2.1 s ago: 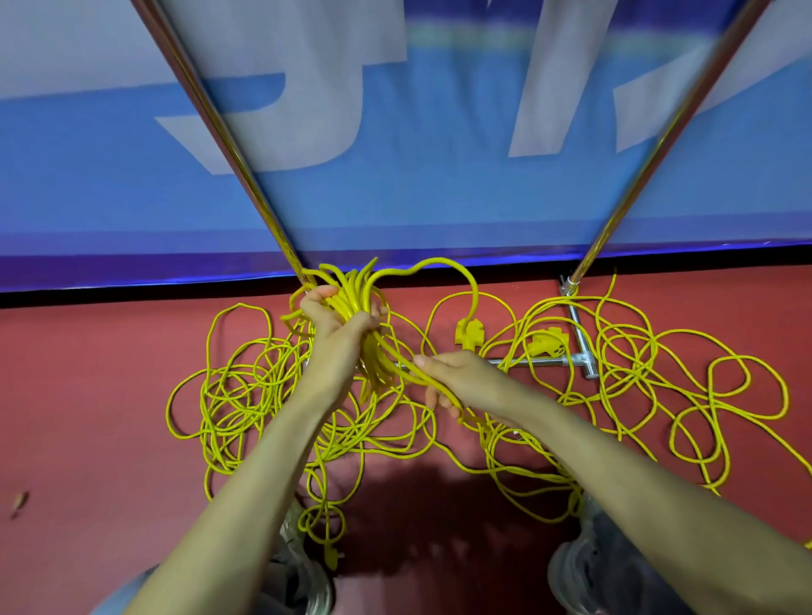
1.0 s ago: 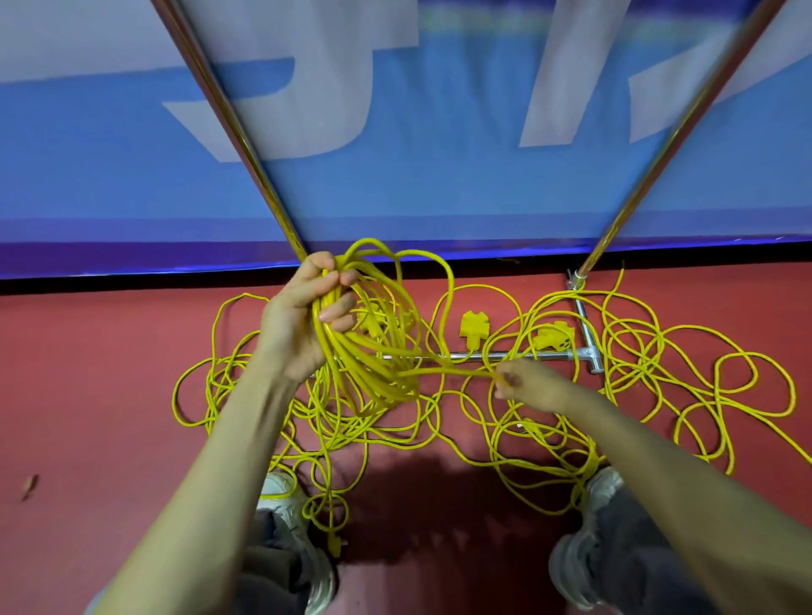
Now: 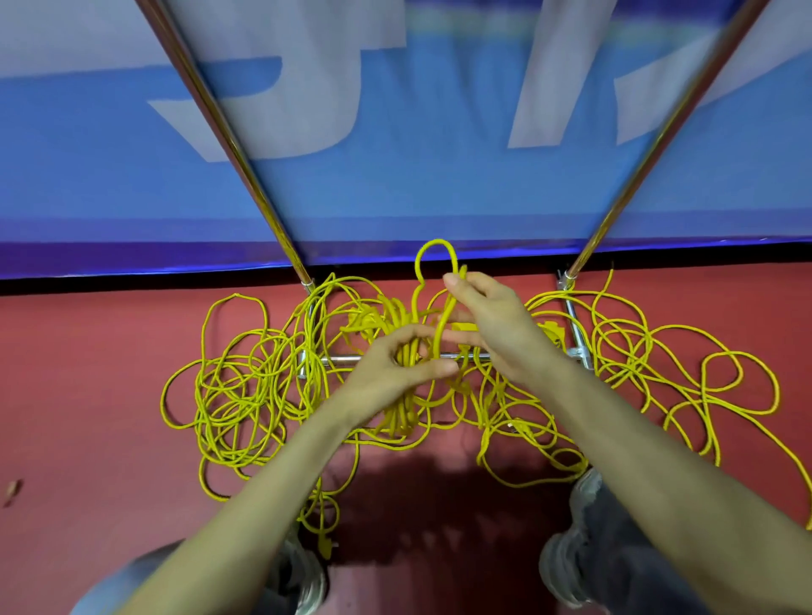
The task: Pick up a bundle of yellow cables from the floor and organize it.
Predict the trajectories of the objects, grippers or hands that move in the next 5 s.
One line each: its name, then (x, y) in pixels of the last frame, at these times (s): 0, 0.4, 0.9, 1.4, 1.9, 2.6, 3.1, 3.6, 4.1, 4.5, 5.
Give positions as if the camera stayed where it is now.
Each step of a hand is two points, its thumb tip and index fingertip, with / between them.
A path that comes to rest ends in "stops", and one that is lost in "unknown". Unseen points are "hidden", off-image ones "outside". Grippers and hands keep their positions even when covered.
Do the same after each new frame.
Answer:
long yellow cable bundle: (406, 365) (372, 357) (354, 334) (382, 361) (396, 347) (381, 338) (362, 342) (364, 317) (365, 324) (373, 354) (378, 384)
left hand: (456, 366)/(445, 343) (392, 317)/(404, 300) (337, 288)/(337, 279) (398, 315)/(397, 319) (387, 311)/(372, 292) (351, 285)/(334, 275) (358, 291)/(328, 275) (341, 258)/(311, 248) (353, 276)/(324, 257) (376, 300)/(359, 277) (424, 330)/(416, 319)
right hand: (448, 276)/(440, 278) (503, 294)/(503, 289) (504, 335)/(499, 334) (435, 306)/(447, 285) (419, 333)/(423, 313) (426, 358)/(419, 345) (392, 360)/(370, 338) (420, 373)/(426, 368) (458, 337)/(455, 351) (490, 309)/(493, 315) (457, 284)/(460, 298)

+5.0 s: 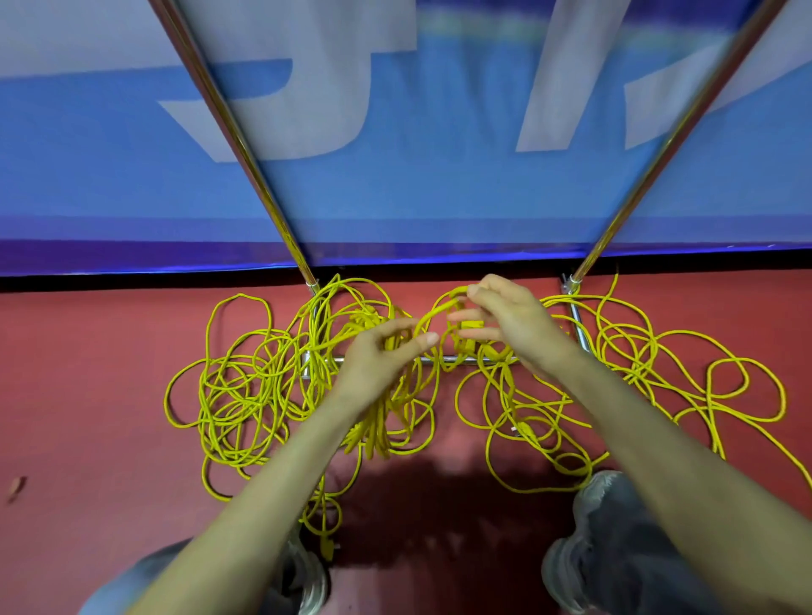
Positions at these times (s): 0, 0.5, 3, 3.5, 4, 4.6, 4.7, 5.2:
long yellow cable bundle: (384, 387) (361, 364) hidden (391, 351) (366, 354) (338, 390) (337, 391) (345, 392)
left hand: (431, 333)/(423, 322) (366, 298)/(363, 303) unknown
right hand: (465, 287)/(468, 302) (525, 320)/(516, 345) unknown

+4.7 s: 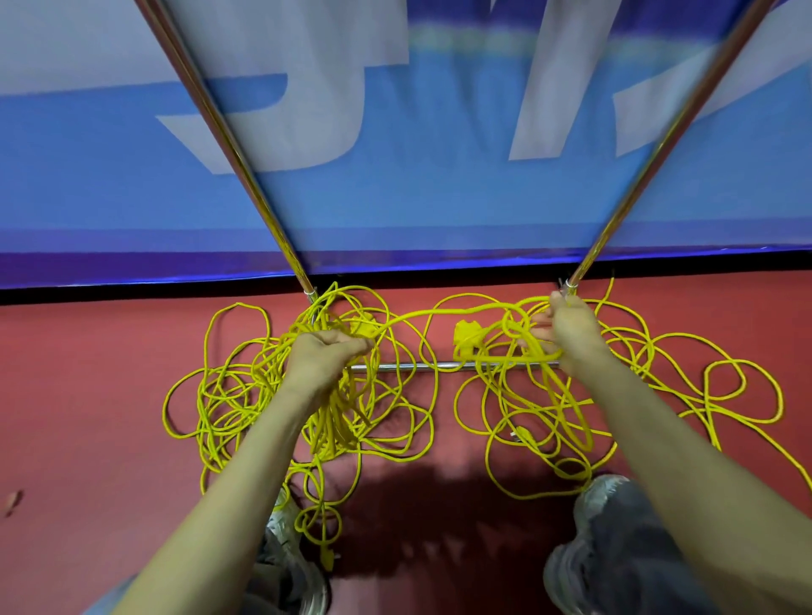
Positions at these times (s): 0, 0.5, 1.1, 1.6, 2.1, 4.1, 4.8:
long yellow cable bundle: (335, 399) (342, 401) (352, 382) (374, 353) (377, 348) (376, 371) (374, 380)
left hand: (373, 341)/(360, 353) (399, 348)/(380, 364) (373, 320)/(379, 312) (383, 326)/(374, 304) (383, 317)/(361, 302) (376, 325)/(376, 316) (385, 313)/(394, 333)
right hand: (554, 291)/(546, 304) (508, 300)/(495, 307) (481, 318)/(473, 328) (504, 345)/(513, 335) (407, 392)/(401, 373) (467, 320)/(476, 333) (470, 290)/(452, 271)

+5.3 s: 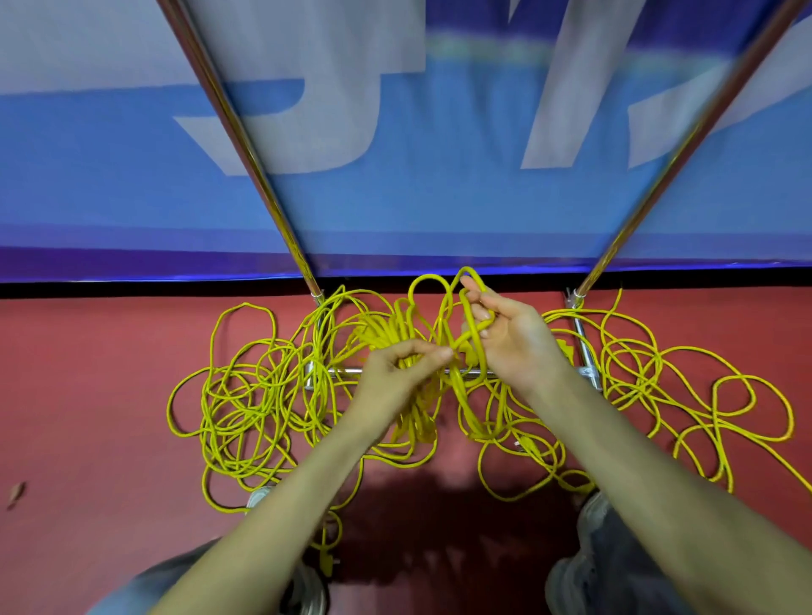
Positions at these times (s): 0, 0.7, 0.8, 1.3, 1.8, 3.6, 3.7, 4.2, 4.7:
long yellow cable bundle: (410, 380) (405, 381) (405, 379) (371, 385) (392, 364) (376, 353) (358, 358) (385, 402) (383, 397)
left hand: (452, 353)/(445, 359) (410, 325)/(420, 338) (408, 323)/(416, 337) (367, 318)/(373, 329) (403, 328)/(410, 343) (380, 316)/(384, 309) (389, 331)/(391, 324) (438, 342)/(431, 348) (418, 351)/(401, 352)
right hand: (472, 296)/(456, 279) (426, 359)/(434, 337) (440, 344)/(433, 333) (525, 310)/(522, 299) (457, 352)/(445, 324) (528, 353)/(546, 341) (528, 349)/(564, 326) (459, 351)/(443, 297) (470, 303)/(470, 303)

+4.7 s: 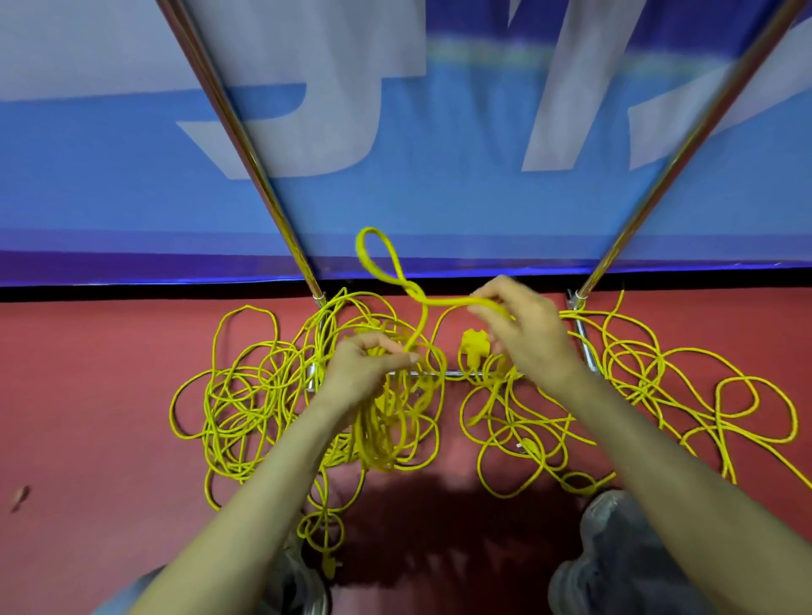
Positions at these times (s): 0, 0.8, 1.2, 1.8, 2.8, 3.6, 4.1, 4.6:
long yellow cable bundle: (384, 399) (356, 399) (385, 376) (385, 380) (409, 388) (404, 363) (405, 376) (406, 391)
left hand: (419, 354)/(402, 355) (382, 352)/(373, 331) (401, 340)/(404, 327) (384, 334)/(390, 326) (435, 338)/(437, 346) (390, 324)/(371, 348) unknown
right hand: (471, 306)/(471, 306) (481, 320)/(477, 319) (489, 319)/(498, 329) (526, 327)/(530, 318) (431, 353)/(435, 339) (520, 342)/(522, 353) unknown

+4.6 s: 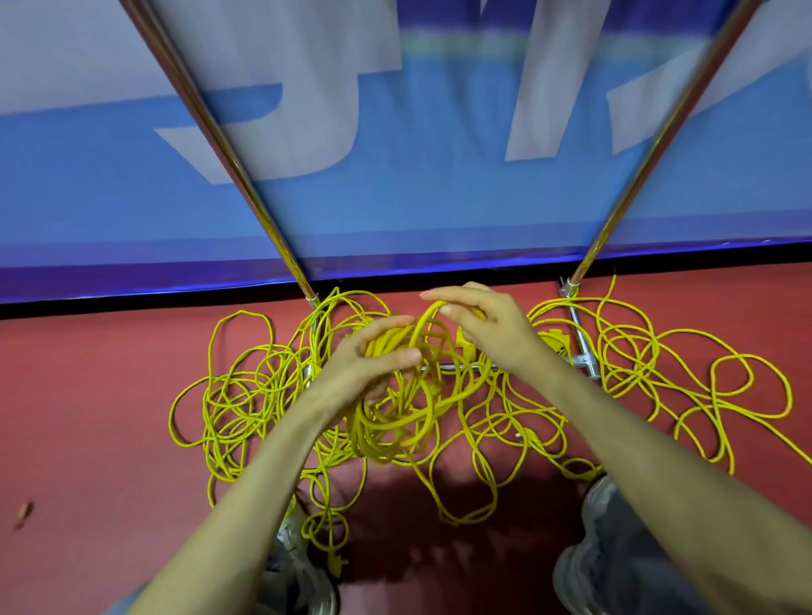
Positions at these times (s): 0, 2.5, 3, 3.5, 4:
long yellow cable bundle: (397, 387) (401, 372) (409, 382) (377, 344) (394, 379)
left hand: (427, 353)/(420, 318) (416, 354)/(415, 297) (428, 356)/(427, 307) (356, 289)/(352, 259) (379, 320)/(389, 287)
right hand: (441, 306)/(422, 293) (436, 299)/(437, 296) (466, 274)/(467, 270) (441, 328)/(451, 336) (461, 310)/(456, 308)

